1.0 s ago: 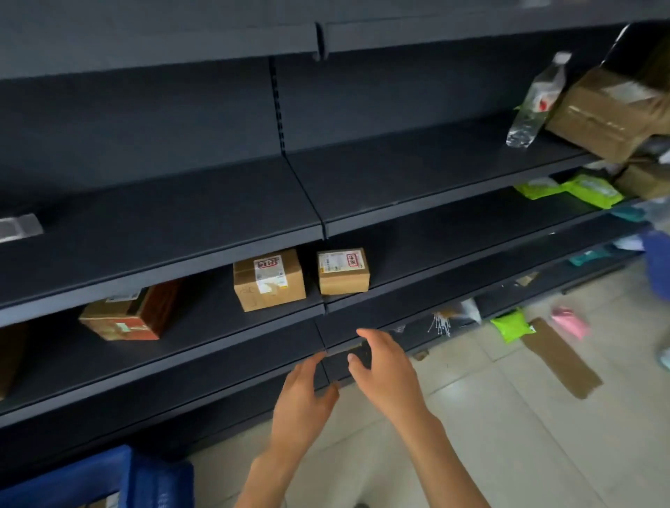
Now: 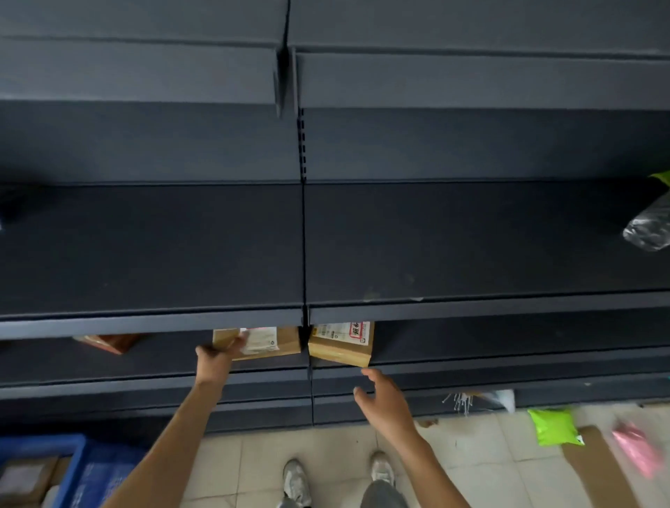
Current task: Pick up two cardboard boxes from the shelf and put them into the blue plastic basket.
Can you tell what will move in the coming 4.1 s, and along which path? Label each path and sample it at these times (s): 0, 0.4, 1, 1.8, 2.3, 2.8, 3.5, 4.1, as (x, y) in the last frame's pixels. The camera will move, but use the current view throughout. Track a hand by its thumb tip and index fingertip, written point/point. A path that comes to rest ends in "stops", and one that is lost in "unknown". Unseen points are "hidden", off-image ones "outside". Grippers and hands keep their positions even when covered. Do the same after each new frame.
long brown cardboard box with white label: (258, 341) (260, 411) outside outside outside outside outside outside
small brown cardboard box with large white label: (341, 341) (345, 340) (337, 358) outside outside outside outside outside
left hand: (249, 338)/(227, 348) (247, 431)/(224, 440) outside outside outside outside outside outside
right hand: (355, 386)/(361, 367) (349, 348)/(362, 353) (356, 378)/(353, 375) outside outside outside outside outside

